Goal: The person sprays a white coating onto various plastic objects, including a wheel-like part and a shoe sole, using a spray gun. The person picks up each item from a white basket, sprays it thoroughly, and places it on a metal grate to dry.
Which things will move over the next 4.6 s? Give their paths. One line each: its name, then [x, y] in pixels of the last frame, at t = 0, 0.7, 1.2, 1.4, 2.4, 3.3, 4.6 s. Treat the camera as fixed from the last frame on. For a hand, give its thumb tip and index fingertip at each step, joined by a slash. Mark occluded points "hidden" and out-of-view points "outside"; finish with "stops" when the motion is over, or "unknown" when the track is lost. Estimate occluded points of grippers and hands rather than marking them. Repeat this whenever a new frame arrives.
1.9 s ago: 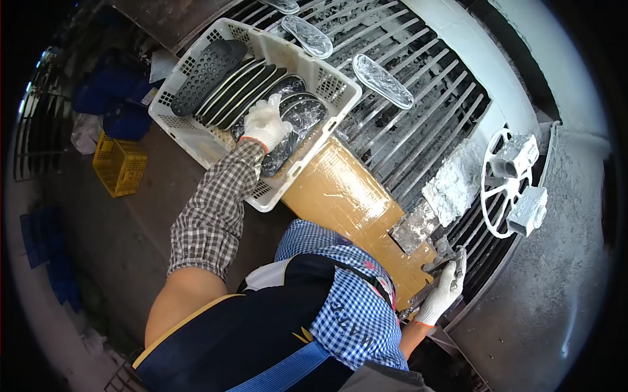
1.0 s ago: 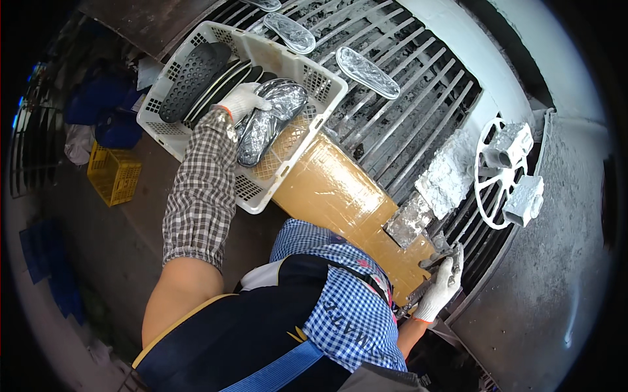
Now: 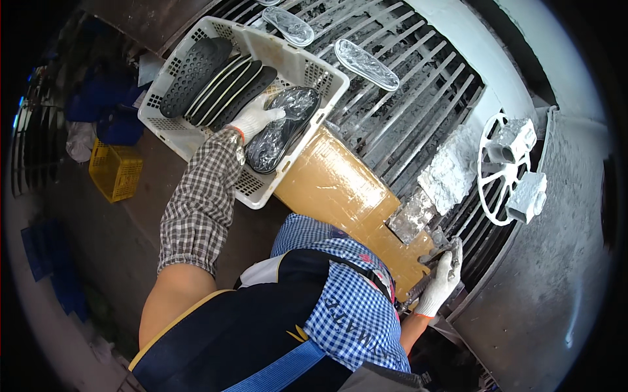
stack of film-wrapped black soles: [281, 127] [286, 126] [287, 126] [287, 124] [281, 117] [279, 120] [284, 115]
left hand: [284, 111]/[279, 102] [295, 143]/[274, 98] [289, 145]/[279, 99] [289, 147]/[281, 98] [289, 124]/[269, 82] [278, 150]/[255, 108] [261, 152]/[262, 104]
right hand: [449, 253]/[457, 242] [448, 246]/[453, 235] [445, 247]/[452, 236] [443, 246]/[451, 234] [442, 248]/[450, 236] [440, 246]/[448, 234] [436, 243]/[444, 233]

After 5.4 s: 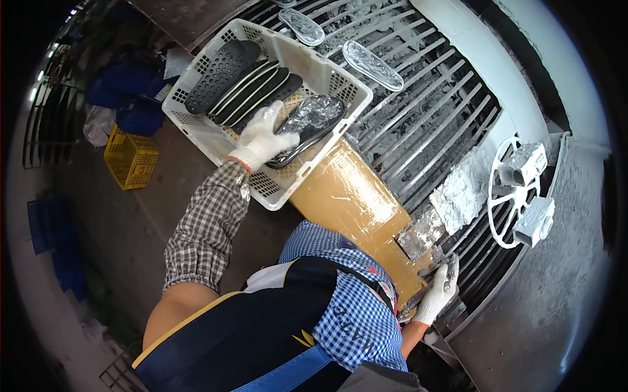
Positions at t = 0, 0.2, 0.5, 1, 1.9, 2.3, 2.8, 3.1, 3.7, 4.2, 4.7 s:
pair of film-wrapped shoe soles: [263, 98] [263, 98] [258, 92] [252, 90] [256, 98] [264, 96] [262, 107] [269, 102] [304, 131] [303, 124] [315, 122]
left hand: [294, 139]/[274, 103] [265, 116]/[247, 90] [269, 116]/[256, 75] [264, 99]/[266, 65] [255, 96]/[256, 82] [265, 90]/[257, 65] [257, 120]/[231, 83] [264, 101]/[270, 89] [302, 124]/[305, 125] [301, 114]/[284, 105] [297, 152]/[277, 104]
right hand: [445, 266]/[455, 256] [443, 267]/[453, 258] [440, 264]/[450, 255] [437, 264]/[447, 254] [434, 259]/[445, 250] [434, 261]/[443, 253] [435, 263]/[441, 256] [437, 262]/[445, 253] stops

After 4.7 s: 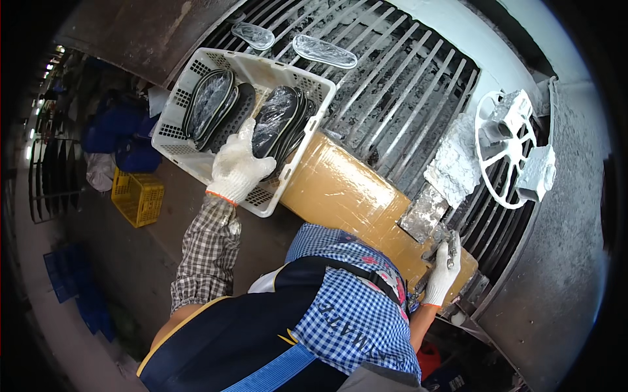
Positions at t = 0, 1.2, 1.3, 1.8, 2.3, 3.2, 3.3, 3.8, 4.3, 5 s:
paint-covered spray gun: [446, 243] [426, 274] [425, 277] [425, 275] [423, 277] [467, 282] [481, 289] [519, 278] [519, 267] [517, 277]
white spoked turntable wheel: [506, 150] [506, 150] [506, 150] [506, 150] [506, 150] [487, 154] [485, 152] [480, 150] stops
pair of film-wrapped shoe soles: [275, 127] [558, 175] [555, 175] [540, 165] [531, 156] [526, 154] stops
left hand: [273, 162]/[246, 121] [545, 93]/[550, 75] [547, 107]/[550, 93] [541, 110]/[543, 101] [525, 105]/[523, 82] [451, 188]/[460, 183] [450, 192]/[460, 181] [456, 191]/[463, 198] [460, 197]/[465, 199] [459, 191]/[464, 195]
right hand: [445, 243]/[453, 233] [421, 275]/[434, 263] [420, 278]/[433, 267] [420, 275]/[433, 265] [418, 278]/[431, 268] [459, 293]/[477, 272] [474, 299]/[496, 274] [507, 294]/[534, 263] [516, 278]/[533, 257] [516, 290]/[533, 270]

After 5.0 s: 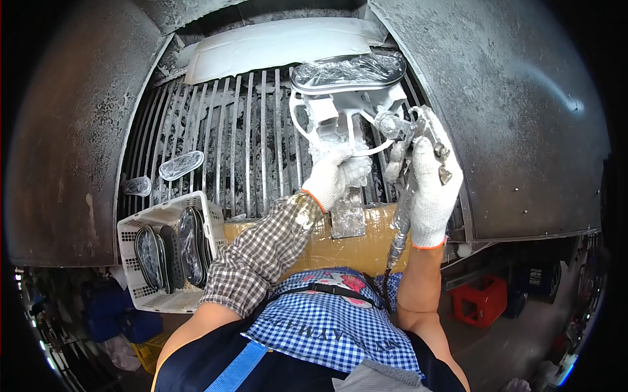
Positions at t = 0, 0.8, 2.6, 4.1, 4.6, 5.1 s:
paint-covered spray gun: [410, 135] [441, 137] [451, 161] [438, 140] [426, 133] [461, 147]
left hand: [347, 148]/[357, 146] [324, 141]/[347, 144] [311, 144]/[325, 137] [289, 130]/[300, 130] [313, 144]/[326, 140] [309, 140]/[323, 137]
right hand: [419, 142]/[421, 115] [449, 139]/[450, 116] [459, 171]/[456, 143] [440, 144]/[444, 122] [427, 139]/[432, 116] [463, 148]/[468, 130]

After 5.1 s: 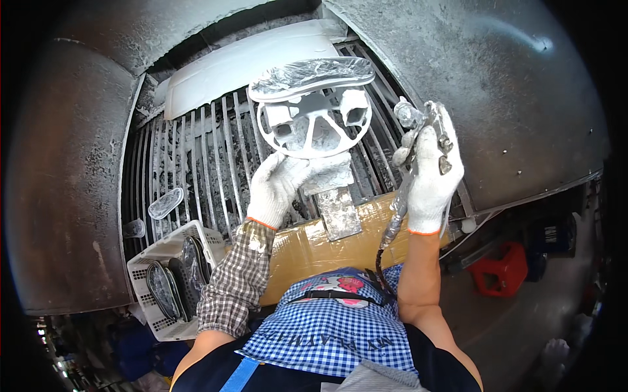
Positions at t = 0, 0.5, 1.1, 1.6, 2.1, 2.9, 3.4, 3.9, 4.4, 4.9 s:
paint-covered spray gun: [422, 127] [431, 134] [425, 153] [430, 153] [403, 161] [427, 157] [429, 172] [427, 186] [419, 189] [405, 190]
white spoked turntable wheel: [314, 109] [317, 110] [311, 110] [315, 112] [318, 114] [311, 111] [311, 108] [302, 112] stops
pair of film-wrapped shoe soles: [311, 77] [311, 77] [311, 77] [311, 77] [311, 77] [311, 77] [311, 77] [311, 77] [305, 77] [202, 144]
left hand: [275, 155]/[290, 148] [256, 150]/[273, 145] [294, 160]/[308, 152] [270, 156]/[286, 145] [250, 144]/[261, 140] [290, 149]/[310, 145] [337, 145]/[351, 149] [313, 115]/[316, 109] [318, 71]/[322, 71] [210, 145]/[212, 140]
right hand: [423, 128]/[428, 106] [435, 136]/[438, 112] [437, 157]/[439, 125] [437, 162]/[434, 131] [405, 167]/[401, 134] [437, 158]/[436, 133] [439, 176]/[442, 151] [432, 188]/[434, 165] [425, 189]/[427, 166] [412, 192]/[413, 167]

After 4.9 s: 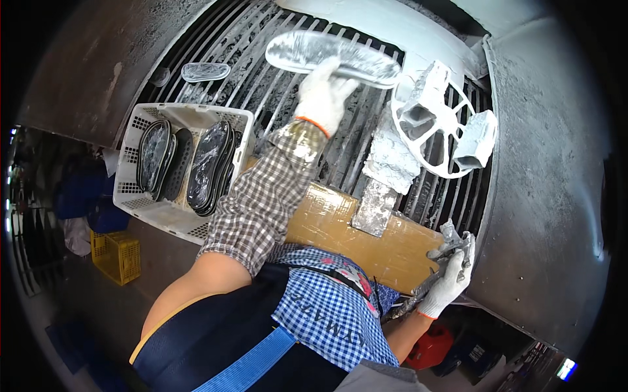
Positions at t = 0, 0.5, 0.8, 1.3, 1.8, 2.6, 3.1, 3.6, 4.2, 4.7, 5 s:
paint-covered spray gun: [454, 246] [449, 243] [440, 234] [436, 225] [441, 222] [444, 221] [445, 224] [443, 228] [445, 229] [445, 240] [449, 252]
pair of film-wrapped shoe soles: [334, 58] [315, 116] [309, 105] stops
pair of film-wrapped shoe soles: [155, 157] [155, 157] [155, 157] [155, 157] [167, 153] [165, 149] [226, 157] [231, 152] [216, 139] [364, 77] [479, 105]
left hand: [339, 66]/[340, 62] [312, 118]/[319, 118] [331, 128]/[333, 134] [194, 141]/[188, 136] [183, 176]/[164, 161] [172, 162]/[162, 159] [219, 174]/[209, 159] [241, 185]/[228, 156] [223, 167]/[201, 141] [322, 115]/[323, 61] [430, 95]/[462, 64]
right hand: [460, 253]/[471, 235] [454, 249]/[464, 232] [449, 239]/[458, 222] [445, 225]/[451, 209] [450, 223]/[455, 207] [452, 223]/[458, 207] [451, 225]/[457, 210] [451, 229]/[456, 215] [452, 233]/[457, 219] [445, 245]/[454, 231] [446, 254]/[457, 241]

